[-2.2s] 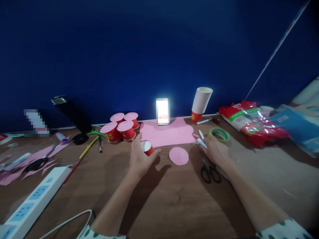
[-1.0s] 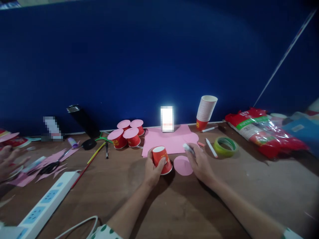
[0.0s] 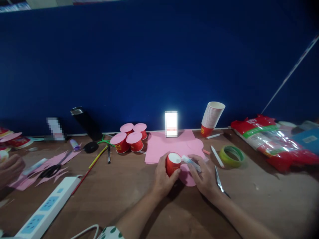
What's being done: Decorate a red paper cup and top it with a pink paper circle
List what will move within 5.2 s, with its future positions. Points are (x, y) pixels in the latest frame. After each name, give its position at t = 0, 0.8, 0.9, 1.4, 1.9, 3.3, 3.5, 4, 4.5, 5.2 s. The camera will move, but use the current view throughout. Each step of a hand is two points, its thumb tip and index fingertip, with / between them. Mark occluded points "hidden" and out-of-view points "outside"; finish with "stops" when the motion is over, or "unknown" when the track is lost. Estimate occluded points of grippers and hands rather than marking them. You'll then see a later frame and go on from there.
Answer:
white glue stick: (191, 164) (199, 162) (199, 160) (196, 163) (195, 163) (194, 168) (195, 166) (193, 169) stops
left hand: (177, 169)/(170, 153) (179, 171)/(172, 153) (179, 171)/(172, 153) (179, 172)/(172, 154) (178, 170)/(171, 154) (182, 173)/(170, 156) (183, 174)/(171, 155) (184, 174)/(172, 158) (181, 174)/(172, 157) (181, 173)/(172, 158)
right hand: (190, 164)/(188, 159) (198, 162)/(196, 158) (198, 161)/(195, 156) (193, 163)/(190, 159) (193, 164)/(190, 160) (191, 170)/(190, 166) (191, 168)/(192, 163) (188, 170)/(187, 166) stops

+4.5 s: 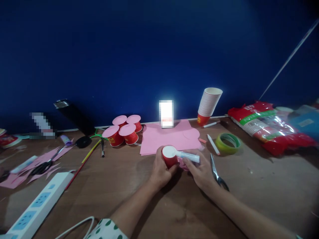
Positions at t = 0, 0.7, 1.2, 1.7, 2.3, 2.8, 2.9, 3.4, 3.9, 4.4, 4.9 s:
white glue stick: (188, 157) (189, 159) (191, 160) (190, 159) (190, 157) (189, 157) (191, 159) (191, 159) (190, 162) (196, 152) (203, 142)
right hand: (184, 157)/(185, 154) (183, 159)/(184, 156) (186, 159)/(187, 158) (184, 159)/(185, 157) (185, 155)/(186, 154) (185, 157)/(185, 155) (186, 156)/(187, 156) (185, 157)/(186, 157) (184, 162)/(183, 159) (192, 154)/(190, 149) (202, 144)/(201, 140)

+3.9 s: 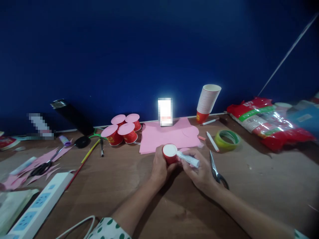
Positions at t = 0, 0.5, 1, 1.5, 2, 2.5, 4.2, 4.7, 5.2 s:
red paper cup: (170, 154) (170, 154) (167, 154) (164, 153) (164, 157) (164, 157) (164, 157) (168, 155) (169, 159)
white glue stick: (188, 159) (195, 149) (202, 139) (201, 140) (207, 143) stops
pink paper circle: (183, 161) (183, 161) (183, 161) (183, 161) (197, 179) (199, 187) (172, 145) (179, 152) (173, 153)
left hand: (177, 161)/(167, 146) (179, 161)/(167, 146) (175, 158)/(163, 144) (171, 156)/(160, 143) (182, 182)/(175, 164) (194, 193)/(183, 176) (142, 142)/(144, 137) (173, 160)/(166, 144) (164, 144)/(163, 150)
right hand: (183, 159)/(183, 156) (191, 152)/(189, 146) (201, 141)/(200, 137) (201, 141)/(198, 137) (197, 153)/(193, 154) (198, 160)/(195, 166) (179, 137)/(181, 138) (183, 140)/(185, 143) (177, 145)/(183, 146)

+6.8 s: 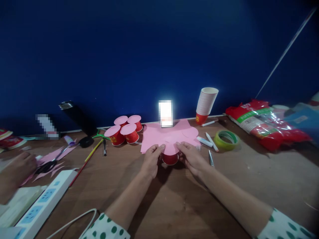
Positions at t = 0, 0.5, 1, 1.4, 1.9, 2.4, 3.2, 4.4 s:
left hand: (166, 145)/(162, 150) (167, 145)/(163, 150) (169, 147)/(165, 149) (171, 149)/(166, 146) (171, 149)/(166, 146) (170, 149)/(165, 146) (173, 148)/(163, 143) (172, 149)/(164, 144)
right hand: (175, 143)/(179, 149) (176, 143)/(179, 149) (175, 143)/(179, 149) (176, 144)/(180, 149) (175, 145)/(179, 149) (172, 148)/(177, 149) (171, 148)/(179, 151) (175, 145)/(180, 151)

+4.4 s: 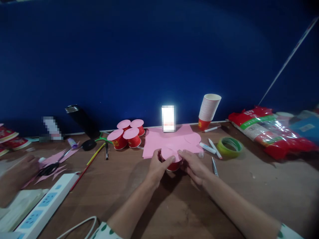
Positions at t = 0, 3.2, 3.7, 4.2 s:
red paper cup: (173, 165) hidden (140, 146) hidden
pink paper circle: (171, 154) hidden (140, 139) hidden
left hand: (175, 156)/(166, 149) (210, 230)/(212, 204) (204, 216)/(207, 207) (206, 205)/(205, 198)

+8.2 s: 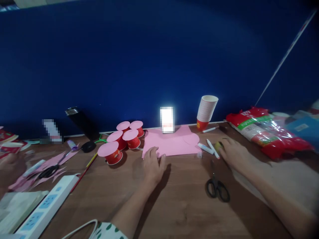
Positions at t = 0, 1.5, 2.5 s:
green tape roll: (223, 146) (241, 140) (241, 140)
right hand: (218, 145)/(217, 143) (199, 126)/(210, 121) unknown

